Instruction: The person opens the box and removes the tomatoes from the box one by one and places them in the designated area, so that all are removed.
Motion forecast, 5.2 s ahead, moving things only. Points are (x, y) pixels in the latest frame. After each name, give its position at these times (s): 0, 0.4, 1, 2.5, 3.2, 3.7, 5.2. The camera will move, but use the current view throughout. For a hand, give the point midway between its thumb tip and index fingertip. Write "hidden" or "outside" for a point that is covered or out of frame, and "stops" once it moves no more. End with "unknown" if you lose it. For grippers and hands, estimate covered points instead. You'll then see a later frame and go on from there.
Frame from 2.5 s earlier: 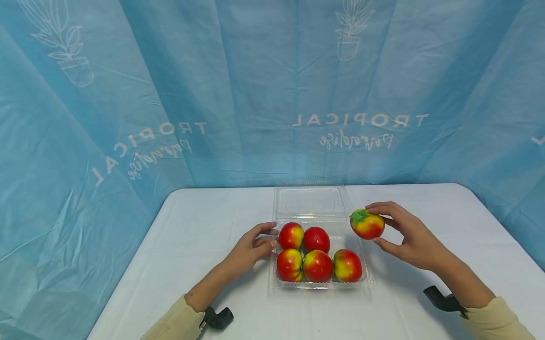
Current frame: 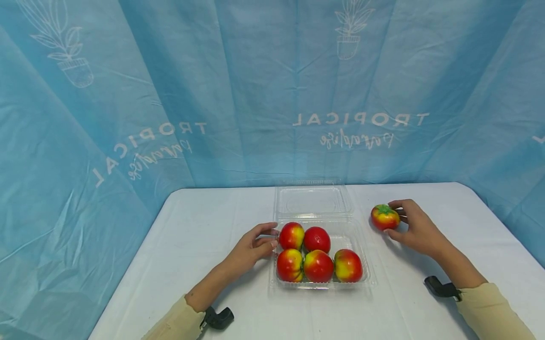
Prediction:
right hand: (380, 219) (380, 219) (379, 215) (350, 234) (334, 256) (332, 269) (336, 264)

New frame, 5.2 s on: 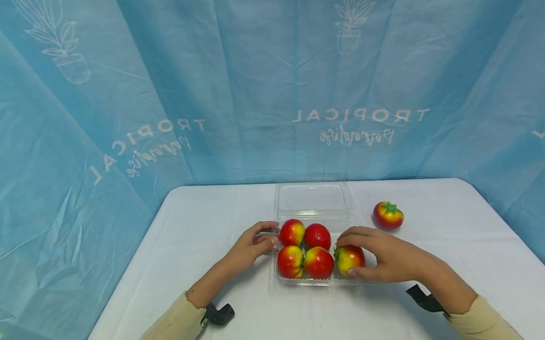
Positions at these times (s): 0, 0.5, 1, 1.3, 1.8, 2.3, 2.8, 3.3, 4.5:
mostly yellow tomato: (350, 260) (353, 257) (357, 250) (361, 246) (367, 238) (376, 226) (387, 215) (396, 210) (415, 202)
right hand: (336, 261) (341, 259) (347, 253) (352, 249) (358, 240) (368, 227) (379, 216) (389, 210) (409, 200)

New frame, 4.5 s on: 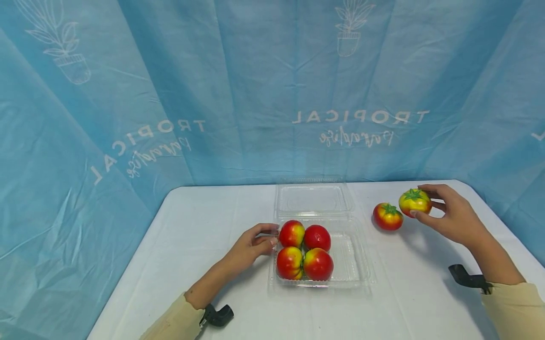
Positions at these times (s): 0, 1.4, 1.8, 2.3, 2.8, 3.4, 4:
mostly yellow tomato: (415, 203) (415, 212) stops
right hand: (409, 202) (411, 210) (409, 211) (409, 212) (408, 213) (408, 208) (390, 206)

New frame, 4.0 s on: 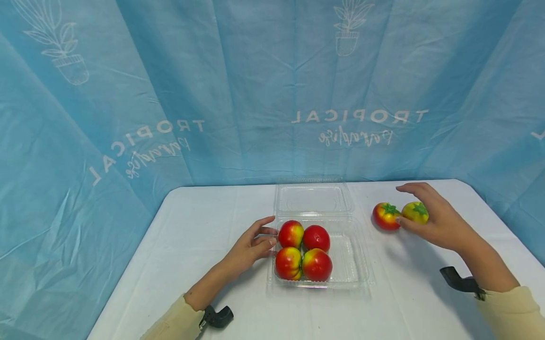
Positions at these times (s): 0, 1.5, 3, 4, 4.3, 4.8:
right hand: (389, 206) (320, 254) (303, 263) (305, 263) (307, 260) (309, 261)

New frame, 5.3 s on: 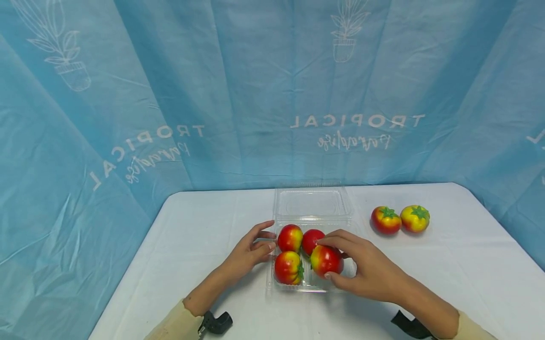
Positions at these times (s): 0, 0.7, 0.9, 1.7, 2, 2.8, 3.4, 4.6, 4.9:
mostly red tomato: (327, 261) (341, 252) (346, 250) (363, 239) (371, 232) (388, 220) (409, 212) (440, 207) (446, 208)
right hand: (315, 262) (330, 253) (335, 251) (353, 239) (360, 233) (378, 221) (399, 213) (429, 208) (435, 209)

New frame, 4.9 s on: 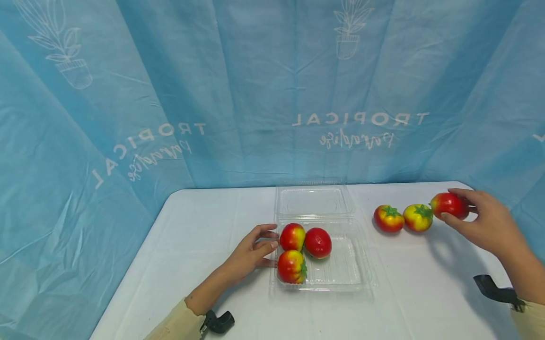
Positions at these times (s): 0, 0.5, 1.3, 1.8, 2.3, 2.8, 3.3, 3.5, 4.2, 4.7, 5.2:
right hand: (438, 208) (445, 212) (446, 217) (443, 217) (444, 216) (444, 215) (438, 211) (432, 209) (409, 205) (389, 212) (364, 224)

